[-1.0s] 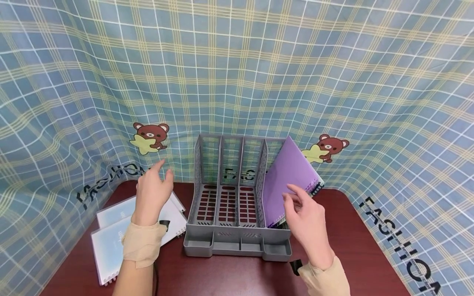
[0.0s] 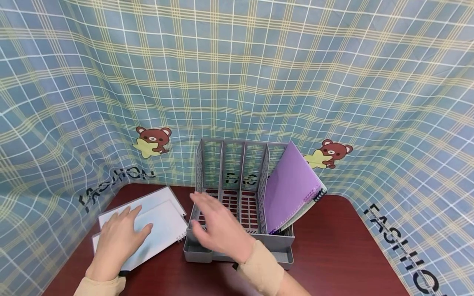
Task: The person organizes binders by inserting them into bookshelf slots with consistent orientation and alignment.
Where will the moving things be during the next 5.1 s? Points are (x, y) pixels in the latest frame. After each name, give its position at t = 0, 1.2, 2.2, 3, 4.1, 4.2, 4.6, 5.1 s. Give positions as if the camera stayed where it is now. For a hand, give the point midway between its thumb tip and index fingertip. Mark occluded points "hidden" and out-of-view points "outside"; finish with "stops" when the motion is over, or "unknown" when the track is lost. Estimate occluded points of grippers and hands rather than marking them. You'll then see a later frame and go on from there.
light blue binder with white rings: (147, 234) (147, 234) (141, 235) (141, 234) (139, 233) (139, 233) (138, 232) (136, 230)
left hand: (146, 217) (132, 253) (128, 263) (128, 259) (129, 259) (129, 260) (122, 257) (99, 244)
right hand: (192, 207) (152, 239) (149, 250) (148, 249) (146, 251) (145, 251) (145, 248) (147, 239)

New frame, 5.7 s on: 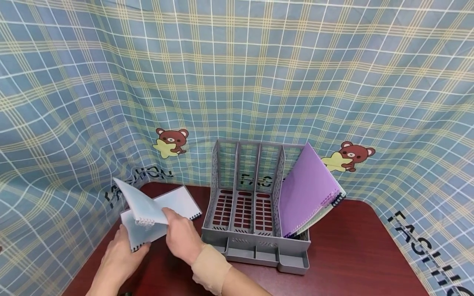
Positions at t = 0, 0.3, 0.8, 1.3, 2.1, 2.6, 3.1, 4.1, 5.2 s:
light blue binder with white rings: (144, 206) (154, 194) (209, 173) (272, 163) (300, 176) (285, 182) (275, 186) (274, 189) (274, 190)
left hand: (134, 233) (138, 231) (162, 209) (195, 183) (213, 172) stops
right hand: (165, 216) (170, 209) (216, 192) (270, 193) (296, 197) (283, 202) (275, 200) (271, 204) (271, 210)

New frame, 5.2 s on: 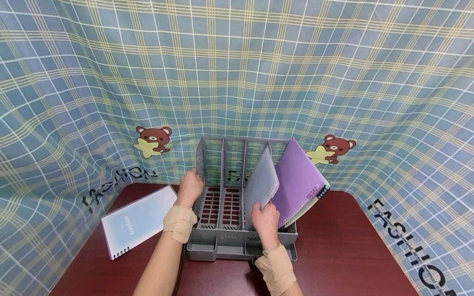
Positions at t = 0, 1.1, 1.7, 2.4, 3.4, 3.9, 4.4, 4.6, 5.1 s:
left hand: (196, 171) (197, 170) (172, 181) (143, 207) (129, 234) (132, 236) stops
right hand: (258, 205) (279, 189) (269, 180) (188, 187) (155, 212) (151, 223) (157, 225) stops

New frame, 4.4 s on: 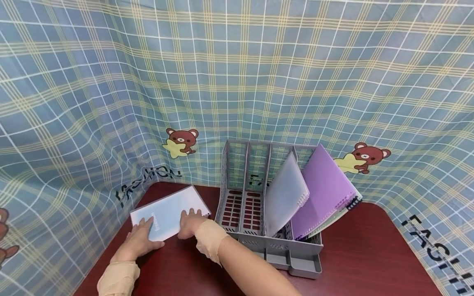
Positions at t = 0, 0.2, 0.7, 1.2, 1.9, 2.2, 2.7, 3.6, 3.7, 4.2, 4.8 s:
light blue binder with dark rings: (170, 213) (169, 213) (170, 212) (170, 212) (170, 211) (170, 211) (170, 211) (169, 207) (169, 207) (165, 206) (155, 195)
left hand: (158, 232) (158, 232) (160, 232) (159, 234) (159, 234) (159, 234) (156, 235) (158, 225) (159, 223) (159, 220) (160, 206)
right hand: (182, 223) (181, 224) (180, 224) (178, 224) (175, 225) (175, 225) (174, 226) (175, 228) (175, 227) (175, 224) (174, 211)

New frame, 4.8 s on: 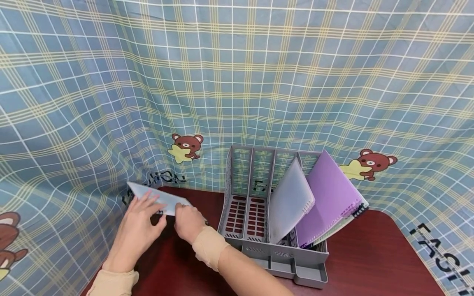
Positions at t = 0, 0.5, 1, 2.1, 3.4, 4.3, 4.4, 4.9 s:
light blue binder with dark rings: (161, 200) (175, 175) (207, 163) (307, 170) (303, 189) (288, 195) (287, 195) (284, 197)
left hand: (165, 210) (150, 187) (162, 182) (218, 181) (228, 187) stops
right hand: (178, 216) (187, 202) (209, 192) (294, 192) (298, 215) (284, 219) (283, 219) (280, 220)

